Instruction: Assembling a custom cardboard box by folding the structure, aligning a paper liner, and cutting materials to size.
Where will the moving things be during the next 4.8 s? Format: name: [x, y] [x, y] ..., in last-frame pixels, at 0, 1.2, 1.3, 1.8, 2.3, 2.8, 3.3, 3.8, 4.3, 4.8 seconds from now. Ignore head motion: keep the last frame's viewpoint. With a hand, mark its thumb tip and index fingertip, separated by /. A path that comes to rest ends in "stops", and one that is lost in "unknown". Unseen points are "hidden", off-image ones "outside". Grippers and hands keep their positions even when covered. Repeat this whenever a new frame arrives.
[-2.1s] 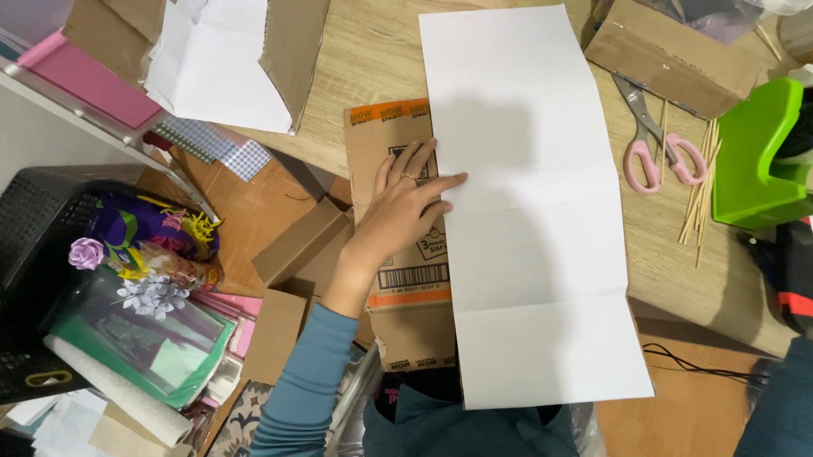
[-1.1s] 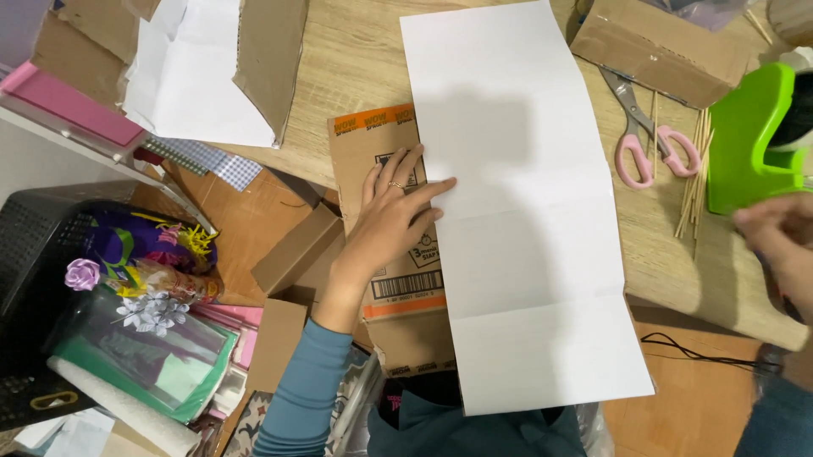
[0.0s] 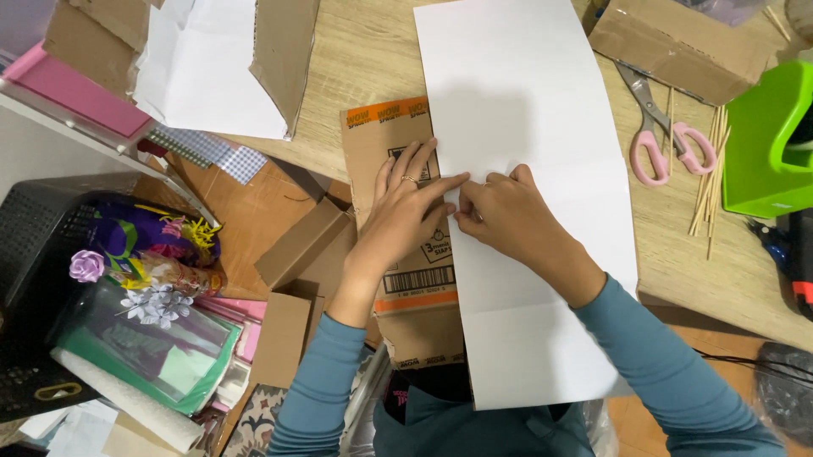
large white paper liner: [533, 206] [535, 207] [538, 206] [543, 207] [545, 196] [536, 207] [537, 203] [532, 213] [527, 268] [517, 307]
plain brown folded cardboard panel: hidden hidden hidden hidden hidden hidden hidden hidden [526, 188] [535, 205]
printed cardboard strip with orange tape: [409, 248] [409, 248] [409, 248] [413, 246] [411, 244] [393, 227] [395, 217] [391, 199] stops
left hand: [453, 212]/[463, 182] [452, 209]/[466, 182] [452, 208]/[466, 181] [447, 207]/[470, 178] [446, 187]/[454, 174] [456, 188]/[455, 172] [458, 180]/[462, 164] [456, 172]/[455, 159] [439, 154]/[454, 135] [468, 180]/[472, 153]
right hand: [455, 214]/[470, 215] [587, 143]/[610, 119] [583, 141]/[609, 108] [592, 138]/[608, 104] [601, 139]/[615, 95] [608, 177]/[609, 125] [618, 178]/[631, 146] [622, 172]/[627, 153] [616, 178]/[621, 189] [620, 180]/[608, 176]

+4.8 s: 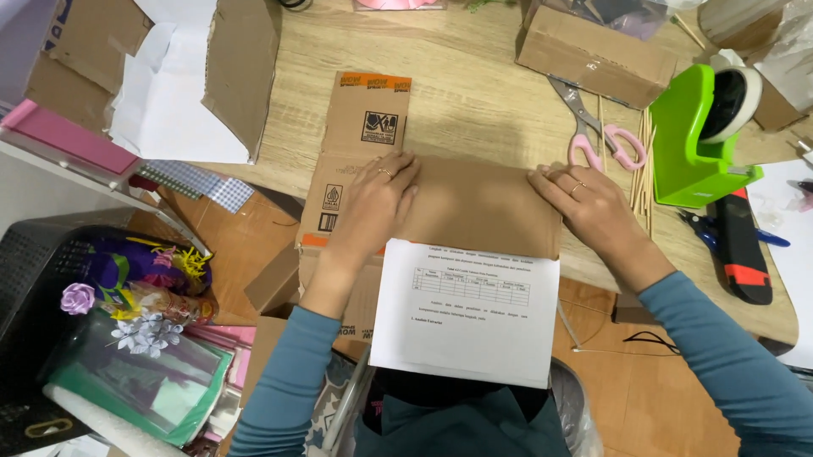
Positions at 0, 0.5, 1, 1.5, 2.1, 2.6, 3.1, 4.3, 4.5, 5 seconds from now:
large white paper liner: [466, 305] [467, 303] [476, 269] [469, 259] [486, 241] [480, 228] [483, 204] [486, 189] stops
plain brown folded cardboard panel: [475, 208] [479, 204] [493, 152] [495, 145] [469, 128] hidden hidden hidden hidden hidden
left hand: [415, 190]/[418, 166] [415, 185]/[420, 161] [390, 184]/[406, 147] [416, 158]/[409, 159] [400, 154]/[403, 156] [442, 147]/[428, 105] [411, 121]/[417, 128] [426, 126]/[423, 112] [420, 123]/[422, 111] [417, 118]/[420, 112]
right hand: [544, 180]/[536, 177] [550, 178]/[535, 177] [546, 170]/[551, 168] [540, 173]/[546, 172] [594, 147]/[584, 118] [584, 143]/[585, 125] [588, 144]/[592, 134] [589, 128]/[589, 133] [591, 132]/[601, 123] [598, 130]/[622, 127]

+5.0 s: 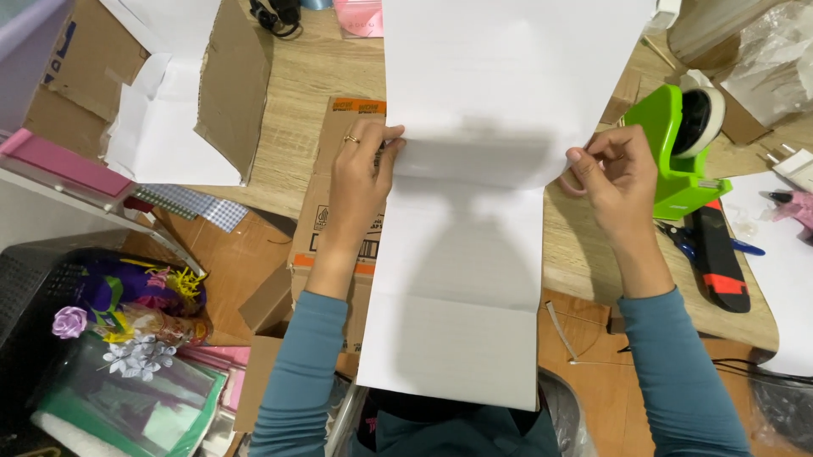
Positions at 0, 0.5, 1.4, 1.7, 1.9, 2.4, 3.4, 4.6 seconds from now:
large white paper liner: [466, 206] [471, 215] [469, 265] stops
left hand: [398, 142]/[402, 136] [403, 143]/[402, 140] [412, 191]/[420, 187] [413, 215]/[427, 203] [410, 234]/[423, 212] [440, 248]/[422, 219] [415, 245]/[403, 210] [399, 226]/[393, 229]
right hand: [571, 150]/[593, 146] [572, 155]/[569, 140] [571, 197]/[562, 194] [558, 237]/[548, 236] [549, 252]/[538, 252] [536, 262]/[536, 260] [459, 166]/[464, 160] [456, 163]/[462, 165]

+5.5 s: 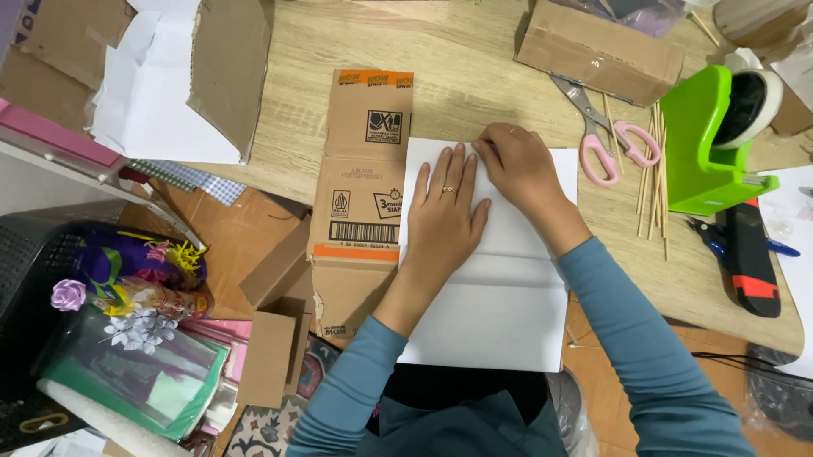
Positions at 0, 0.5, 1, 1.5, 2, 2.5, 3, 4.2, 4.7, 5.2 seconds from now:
pink-handled scissors: [601, 124] [601, 124] [601, 124] [597, 125] [604, 148] [666, 246] [681, 297] [639, 254] [635, 252] [630, 258]
left hand: [489, 199]/[473, 157] [491, 199]/[468, 152] [493, 199]/[468, 152] [495, 199]/[487, 130] [490, 198]/[482, 140] [487, 203]/[482, 154] [478, 184]/[468, 180] [472, 189]/[469, 187] [473, 191]/[466, 188] [478, 192]/[461, 183]
right hand: [477, 142]/[483, 146] [489, 152]/[497, 154] [539, 170]/[535, 163] [601, 163]/[623, 125] [613, 176]/[627, 176] [693, 284]/[670, 248] [702, 336]/[676, 289] [669, 275]/[630, 248] [673, 273]/[634, 248] [670, 289]/[628, 258]

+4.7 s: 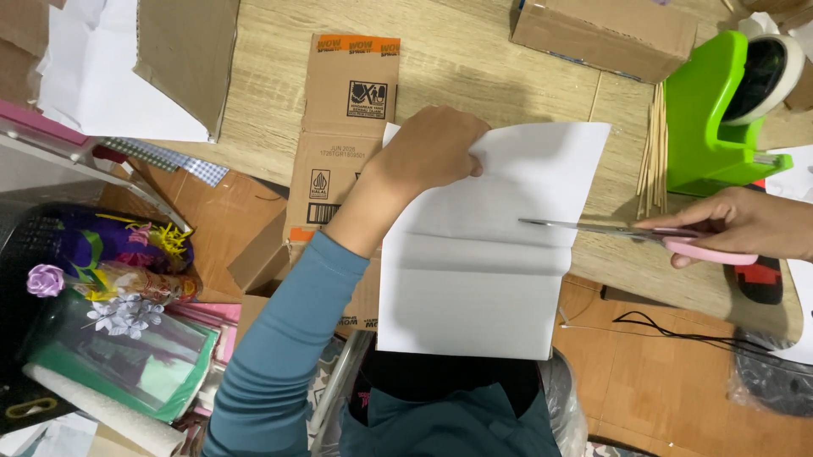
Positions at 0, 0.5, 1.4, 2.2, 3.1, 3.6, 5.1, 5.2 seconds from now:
pink-handled scissors: [638, 232] [632, 238] [622, 233] [604, 234] [587, 230] [575, 232] [512, 226] [508, 227]
left hand: [469, 167]/[461, 163] [474, 168]/[456, 158] [474, 173]/[464, 168] [476, 172]/[464, 162] [478, 173]/[465, 162] [480, 172]/[472, 164] stops
right hand: [678, 255]/[637, 228] [674, 271]/[631, 238] [663, 265]/[622, 234] [643, 270]/[608, 239] [626, 254]/[591, 232] [599, 253]/[579, 236] [532, 249]/[571, 239] [530, 253]/[543, 237]

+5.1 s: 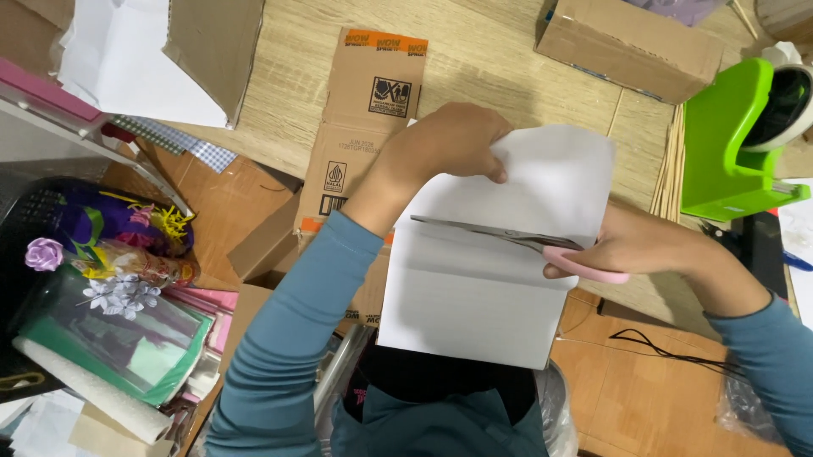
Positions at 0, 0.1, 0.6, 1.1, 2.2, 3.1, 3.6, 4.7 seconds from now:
large white paper liner: [485, 249] [483, 249] [485, 251] [487, 244] [474, 274] [477, 278] [479, 286] [484, 284]
pink-handled scissors: [523, 239] [520, 239] [519, 236] [520, 236] [530, 243] [515, 238] [570, 191] [651, 174]
small white paper rectangle: hidden hidden hidden hidden hidden hidden [432, 155] [446, 113]
left hand: [499, 180]/[484, 163] [499, 180]/[487, 166] [498, 180]/[486, 167] [395, 197]/[389, 175] [395, 225]/[396, 219] [407, 217]/[402, 223] [410, 212]/[402, 219] [413, 205]/[406, 216]
right hand: [541, 263]/[580, 256] [539, 266]/[553, 251] [548, 258]/[541, 268] [551, 255]/[548, 255] [541, 259]/[584, 251] [538, 253]/[536, 255] [583, 226]/[580, 191] [532, 87]/[539, 69]

